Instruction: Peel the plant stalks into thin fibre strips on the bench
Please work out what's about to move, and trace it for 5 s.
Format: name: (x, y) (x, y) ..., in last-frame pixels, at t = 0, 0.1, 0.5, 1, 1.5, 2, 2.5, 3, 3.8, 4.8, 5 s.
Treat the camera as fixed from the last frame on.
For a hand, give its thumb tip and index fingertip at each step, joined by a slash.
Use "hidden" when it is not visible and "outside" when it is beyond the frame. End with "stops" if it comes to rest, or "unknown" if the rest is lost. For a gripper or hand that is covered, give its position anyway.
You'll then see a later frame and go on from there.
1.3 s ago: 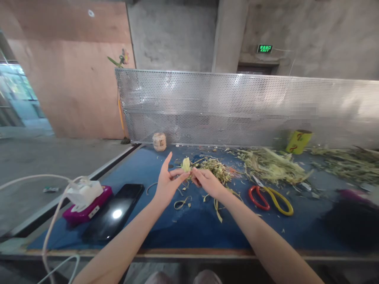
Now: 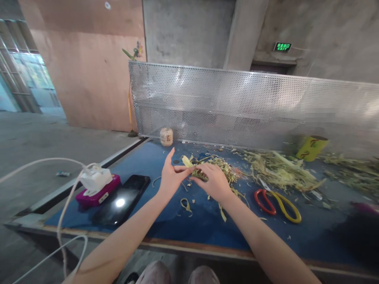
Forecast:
pale yellow-green plant stalk with trailing strips: (189, 166) (190, 166) (190, 166) (164, 152) (170, 154) (190, 166) (192, 169) (191, 166) (188, 163) stops
thin pale fibre strand: (158, 179) (158, 179) (158, 179) (158, 179) (174, 180) hidden hidden hidden (173, 200) stops
left hand: (193, 168)/(174, 149) (194, 168)/(174, 150) (193, 167)/(171, 148) (167, 151)/(149, 141) (174, 155)/(160, 143) (192, 172)/(184, 149) (192, 173)/(188, 152) (192, 171)/(183, 147) (191, 166)/(182, 155) (190, 165)/(182, 157) (193, 167)/(183, 156)
right hand: (192, 178)/(194, 170) (193, 176)/(195, 173) (191, 177)/(192, 172) (183, 190)/(183, 180) (194, 179)/(189, 177) (195, 168)/(196, 164) (199, 173)/(194, 170) (197, 169)/(198, 167) (190, 175)/(189, 178) (193, 174)/(194, 165) (196, 171)/(192, 169)

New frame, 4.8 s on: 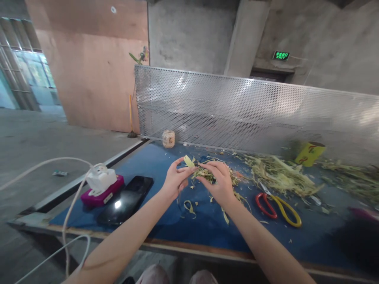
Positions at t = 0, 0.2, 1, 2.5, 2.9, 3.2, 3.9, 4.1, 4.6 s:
pale yellow-green plant stalk with trailing strips: (191, 164) (192, 166) (193, 165) (201, 175) (199, 173) (197, 173) stops
left hand: (196, 167)/(187, 159) (198, 169)/(188, 158) (199, 168)/(185, 156) (206, 181)/(199, 162) (205, 180)/(199, 165) (204, 177)/(194, 166) (204, 177)/(197, 165) (204, 177)/(196, 165) (201, 174)/(192, 165)
right hand: (199, 176)/(199, 167) (201, 174)/(198, 171) (189, 194)/(184, 197) (210, 169)/(206, 174) (206, 173)/(206, 175) (205, 176)/(202, 173) (205, 175)/(204, 173) (208, 173)/(204, 172) (204, 180)/(199, 177)

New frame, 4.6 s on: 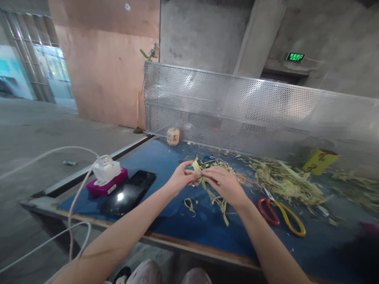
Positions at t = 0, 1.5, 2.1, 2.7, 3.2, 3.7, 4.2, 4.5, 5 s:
left hand: (203, 173)/(195, 163) (201, 173)/(189, 162) (198, 175)/(186, 161) (199, 175)/(188, 162) (198, 174)/(191, 162) (200, 178)/(196, 163) (202, 175)/(195, 162) (200, 173)/(194, 161) (199, 171)/(193, 160)
right hand: (206, 179)/(200, 176) (204, 178)/(200, 178) (203, 181)/(200, 181) (200, 184)/(201, 184) (201, 183)/(198, 183) (203, 179)/(203, 186) (207, 169)/(208, 170) (204, 175)/(203, 172) (215, 164)/(212, 166)

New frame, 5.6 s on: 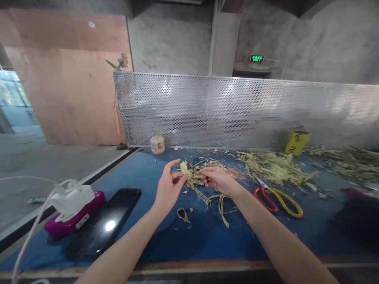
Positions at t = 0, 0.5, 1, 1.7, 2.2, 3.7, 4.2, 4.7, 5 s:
pale yellow-green plant stalk with trailing strips: (185, 170) (193, 175) (192, 175) (187, 174) (187, 177) (190, 177) (188, 175) stops
left hand: (187, 174)/(179, 162) (196, 180)/(190, 166) (196, 180)/(189, 166) (189, 178)/(179, 164) (190, 179)/(179, 164) (194, 180)/(188, 169) (192, 178)/(183, 169) stops
right hand: (200, 172)/(198, 174) (199, 174)/(199, 174) (199, 170)/(199, 171) (194, 182)/(192, 185) (195, 185)/(194, 187) (197, 176)/(196, 176) (194, 186)/(195, 185) (197, 192)/(194, 189) (194, 186)/(192, 180)

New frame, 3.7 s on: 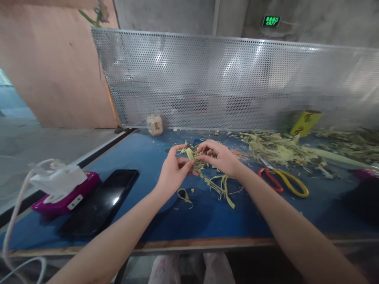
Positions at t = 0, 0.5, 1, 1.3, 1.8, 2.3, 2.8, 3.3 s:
right hand: (199, 156)/(198, 156) (195, 166)/(196, 166) (198, 172)/(195, 170) (196, 166)/(193, 160) (194, 166)/(198, 169) (199, 161)/(197, 162) (193, 169)/(195, 168) (192, 169)/(195, 166)

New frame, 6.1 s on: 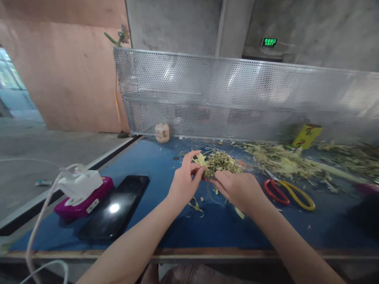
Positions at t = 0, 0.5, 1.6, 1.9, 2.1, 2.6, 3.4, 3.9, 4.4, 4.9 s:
thin pale fibre strand: (211, 190) (210, 198) (212, 193) hidden hidden hidden hidden (210, 189) (208, 186) (207, 184)
left hand: (204, 167)/(201, 152) (204, 167)/(201, 152) (208, 167)/(200, 150) (209, 166)/(202, 153) (206, 164)/(199, 153) (207, 165)/(199, 154) (208, 169)/(200, 150) (208, 172)/(194, 144) (209, 169)/(192, 145) (206, 165)/(188, 147)
right hand: (213, 180)/(222, 184) (213, 172)/(214, 176) (214, 171)/(215, 179) (214, 170)/(217, 179) (213, 173)/(211, 170) (214, 177)/(207, 170) (214, 172)/(215, 174) (214, 172)/(215, 172) stops

